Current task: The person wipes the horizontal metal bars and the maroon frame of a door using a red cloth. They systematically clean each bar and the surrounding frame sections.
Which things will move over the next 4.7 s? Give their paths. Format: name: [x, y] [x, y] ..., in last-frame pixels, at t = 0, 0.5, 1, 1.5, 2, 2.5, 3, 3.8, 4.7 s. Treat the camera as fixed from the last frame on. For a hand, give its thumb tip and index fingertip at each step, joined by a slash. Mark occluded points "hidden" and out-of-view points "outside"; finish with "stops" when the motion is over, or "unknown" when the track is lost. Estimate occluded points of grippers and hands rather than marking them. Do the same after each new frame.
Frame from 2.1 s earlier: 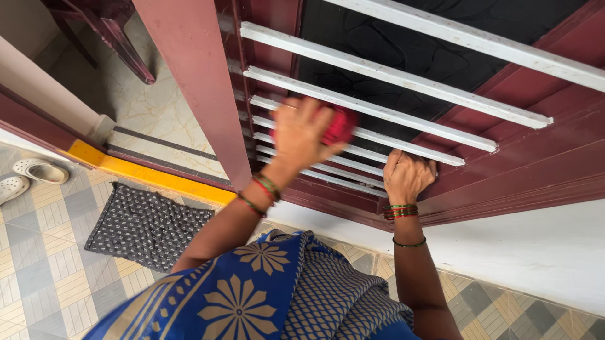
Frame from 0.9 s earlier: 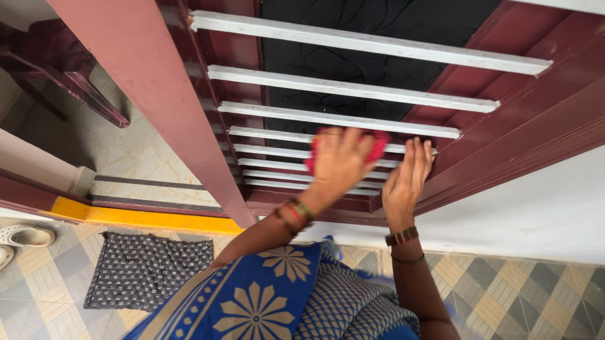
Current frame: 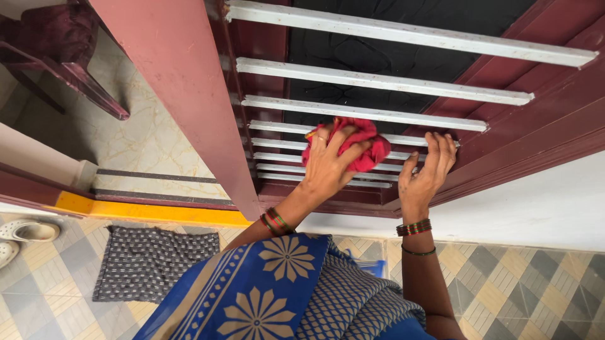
red cloth: [352, 144] [279, 104] [430, 132] [313, 109] [372, 122] [307, 109] [247, 59] [235, 64] [247, 175]
left hand: [355, 169]/[368, 144] [304, 111]/[278, 92] [470, 139]/[445, 122] [324, 131]/[310, 110] [396, 136]/[383, 115] [328, 138]/[313, 114] [260, 62]/[238, 49] [256, 85]/[231, 51] [190, 155]/[254, 127]
right hand: [414, 154]/[426, 135] [393, 161]/[417, 142] [373, 163]/[404, 144] [387, 162]/[408, 141] [381, 160]/[406, 141] [384, 159]/[405, 137] [373, 158]/[399, 137] [369, 154]/[395, 132] [237, 208]/[250, 148]

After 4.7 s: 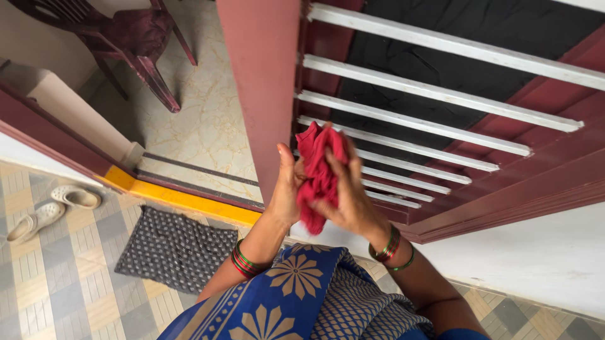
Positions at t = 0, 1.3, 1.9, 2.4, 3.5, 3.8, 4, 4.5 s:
red cloth: [320, 172] [437, 112] [477, 52] [597, 78] outside outside [586, 149] [435, 199]
left hand: [277, 147]/[330, 132] [327, 131]/[323, 99] [375, 100]/[380, 62] [402, 87]/[405, 62] [395, 76]/[399, 61] [396, 79]/[399, 64] [397, 80]/[398, 65] [406, 70]/[412, 54]
right hand: [305, 201]/[329, 149] [406, 119]/[465, 98] [446, 89]/[468, 39] [559, 105]/[594, 67] outside outside [558, 163]/[583, 146] [442, 201]/[447, 181]

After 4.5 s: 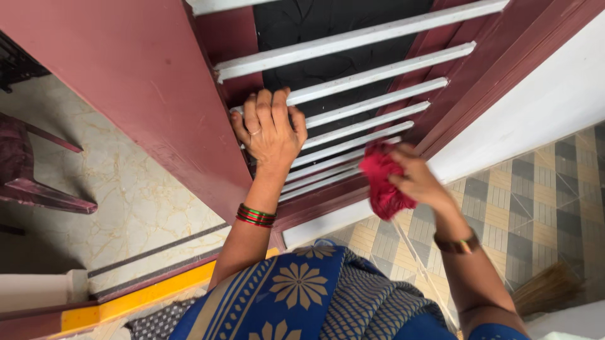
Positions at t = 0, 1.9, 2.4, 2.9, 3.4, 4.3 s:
red cloth: [385, 179] [286, 12] [336, 82] [372, 133] [399, 171] [346, 190]
left hand: [286, 101]/[281, 86] [290, 106]/[281, 95] [287, 106]/[283, 92] [288, 108]/[283, 94] [318, 145]/[303, 122] [321, 195]/[334, 185]
right hand: [391, 178]/[385, 157] outside unknown

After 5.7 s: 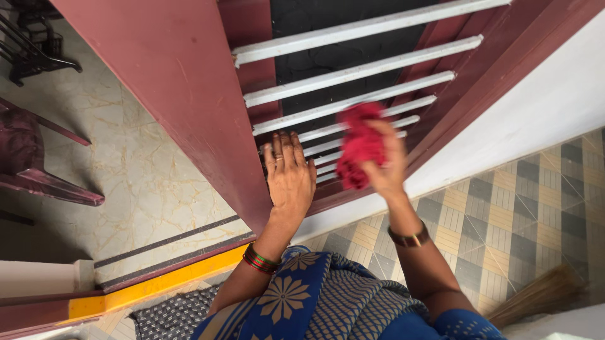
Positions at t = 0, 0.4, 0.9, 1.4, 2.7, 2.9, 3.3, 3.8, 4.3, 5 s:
red cloth: [362, 145] [414, 74] [399, 78] [430, 74] [316, 148] [340, 178] [346, 162] [346, 169] [406, 89] [320, 129]
left hand: [310, 160]/[292, 131] [311, 156]/[304, 139] [312, 157]/[304, 133] [312, 158]/[303, 130] [320, 183]/[318, 160] [316, 188]/[315, 165] [310, 186]/[337, 164] [324, 187]/[335, 173] [316, 167]/[300, 129] [303, 166]/[303, 131]
right hand: [360, 153]/[373, 122] [400, 85]/[416, 64] [376, 98]/[382, 68] [405, 93]/[406, 67] [346, 176]/[342, 155] [359, 183]/[357, 157] [336, 194]/[351, 153] [347, 175]/[352, 151] [385, 101]/[405, 91] [322, 148]/[323, 127]

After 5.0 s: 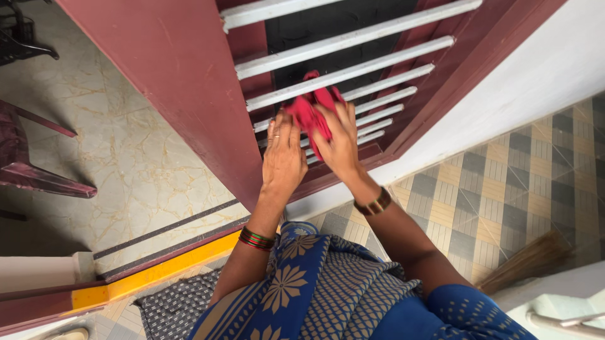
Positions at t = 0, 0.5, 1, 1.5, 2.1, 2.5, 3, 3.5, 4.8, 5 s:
red cloth: [314, 110] [371, 183] [368, 152] [339, 169] [368, 165] [372, 168] [366, 169] [313, 190] [309, 170] [291, 202]
left hand: [298, 149]/[296, 112] [305, 142]/[296, 106] [312, 140]/[300, 109] [316, 138]/[301, 108] [318, 137]/[303, 110] [315, 137]/[304, 108] [314, 145]/[302, 109] [303, 157]/[306, 112] [287, 154]/[291, 110] [289, 152]/[291, 108]
right hand: [316, 129]/[317, 107] [372, 180]/[377, 167] [364, 161]/[374, 146] [339, 175]/[334, 164] [365, 151]/[368, 152] [367, 156]/[371, 156] [362, 166]/[371, 143] [313, 180]/[316, 172] [303, 152]/[314, 149] [274, 170]/[279, 155]

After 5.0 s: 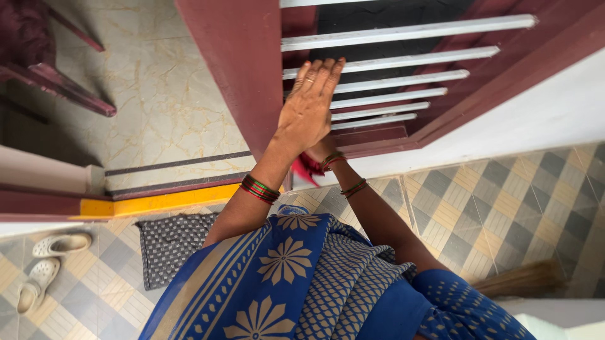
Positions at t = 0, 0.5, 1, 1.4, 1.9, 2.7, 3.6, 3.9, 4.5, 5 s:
red cloth: [306, 165] [345, 138] [307, 164] [368, 141] [377, 145] [376, 157] [336, 171] [343, 168] [402, 120] [319, 132]
left hand: [322, 108]/[338, 57] [325, 111]/[339, 59] [326, 108]/[342, 60] [328, 108]/[343, 60] [329, 110]/[344, 61] [340, 154]/[343, 150] [330, 157]/[335, 155] [322, 145]/[345, 154] [327, 150]/[328, 137] [286, 123]/[240, 125]
right hand: [297, 129]/[306, 115] [363, 115]/[377, 112] [292, 126]/[308, 103] [367, 131]/[377, 131] [379, 135]/[398, 121] [386, 166]/[385, 153] [331, 186]/[340, 156] [334, 187]/[349, 146] [395, 131]/[417, 108] [322, 141]/[327, 124]

